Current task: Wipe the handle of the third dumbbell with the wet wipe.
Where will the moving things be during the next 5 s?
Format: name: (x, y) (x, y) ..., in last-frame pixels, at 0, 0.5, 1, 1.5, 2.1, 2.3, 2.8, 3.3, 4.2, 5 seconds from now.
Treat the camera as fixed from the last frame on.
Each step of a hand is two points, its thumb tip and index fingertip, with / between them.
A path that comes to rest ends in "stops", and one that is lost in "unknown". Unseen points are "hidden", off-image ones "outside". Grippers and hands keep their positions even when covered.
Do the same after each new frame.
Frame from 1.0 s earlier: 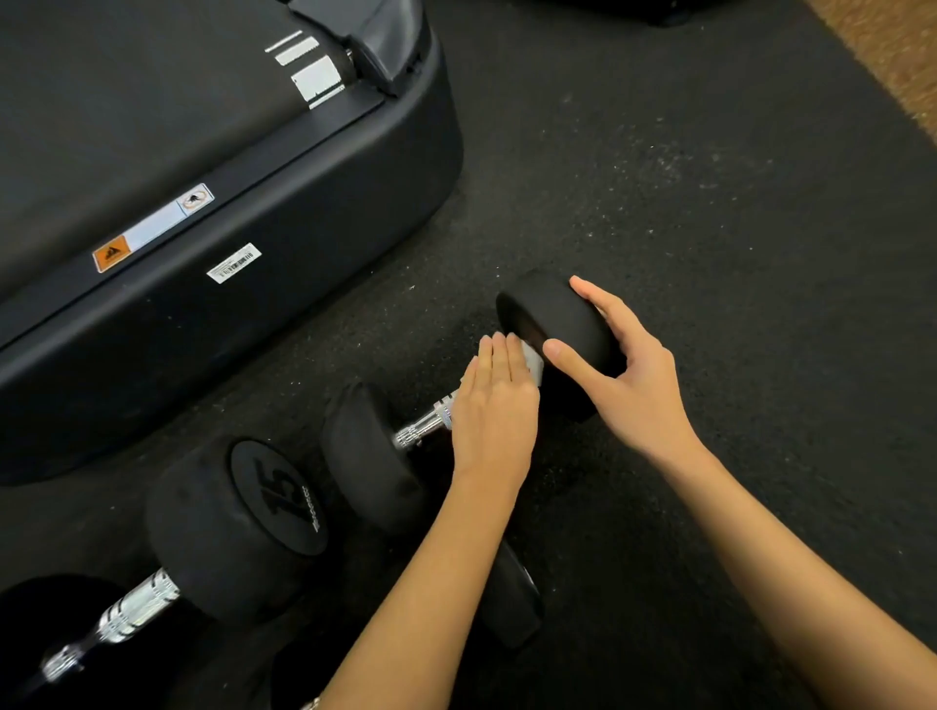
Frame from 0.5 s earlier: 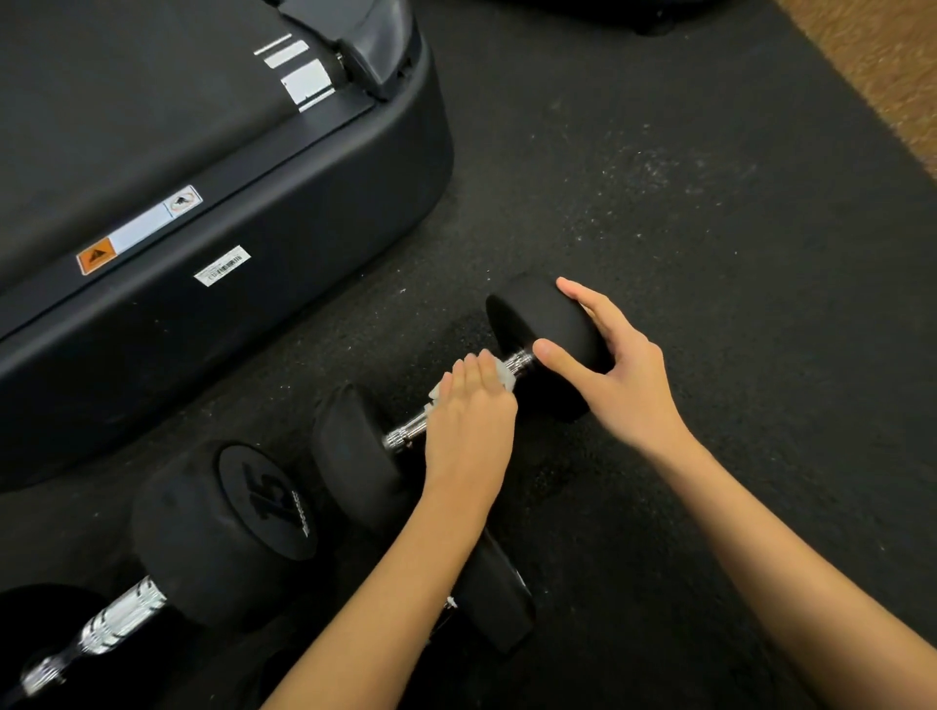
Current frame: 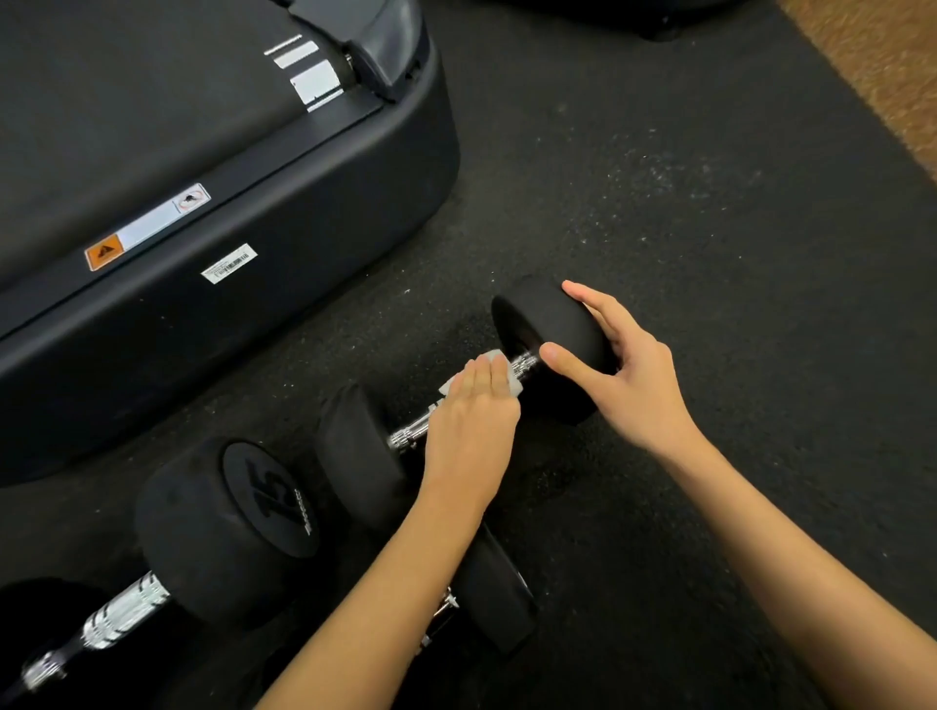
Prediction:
white wet wipe: (490, 370) (524, 373) (519, 365) (520, 370) (519, 369) (520, 371) (526, 375) (521, 373) (500, 368) (507, 374)
left hand: (485, 430)/(486, 375) (512, 350)/(519, 347) (517, 406)/(517, 371) (506, 348)/(502, 384) (512, 349)/(515, 356) (511, 355)/(517, 376) (507, 386)/(512, 348) (508, 416)/(514, 361) (503, 401)/(496, 352) (510, 415)/(517, 349)

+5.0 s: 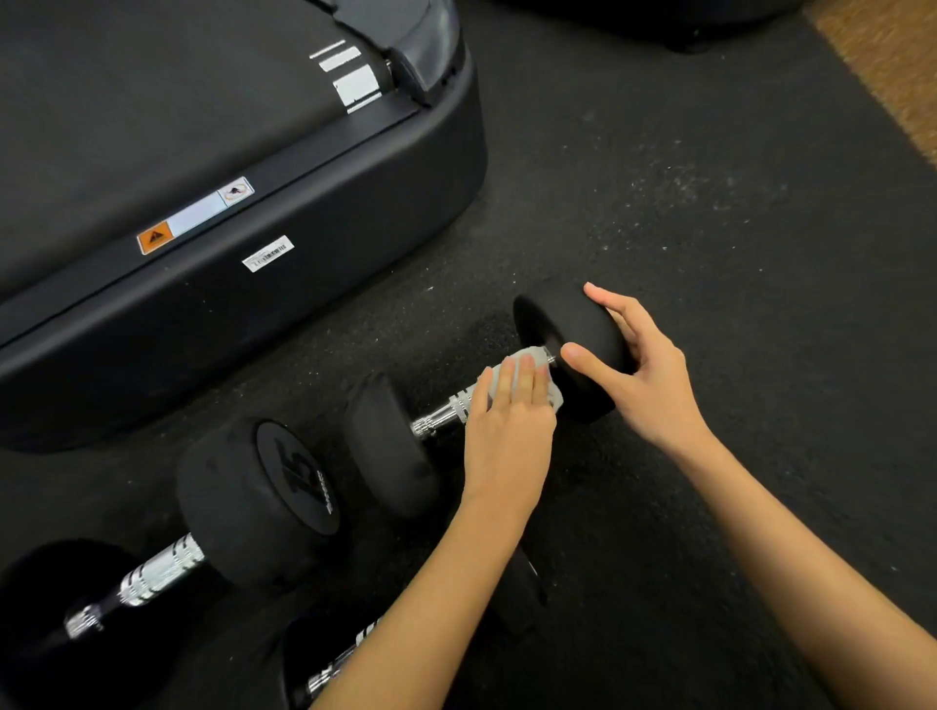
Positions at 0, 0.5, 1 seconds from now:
white wet wipe: (527, 370) (541, 442) (390, 609)
left hand: (528, 411)/(537, 347) (523, 428)/(532, 438) (346, 573)/(406, 593)
right hand: (565, 352)/(584, 291) (566, 353)/(586, 290) (406, 629)/(391, 596)

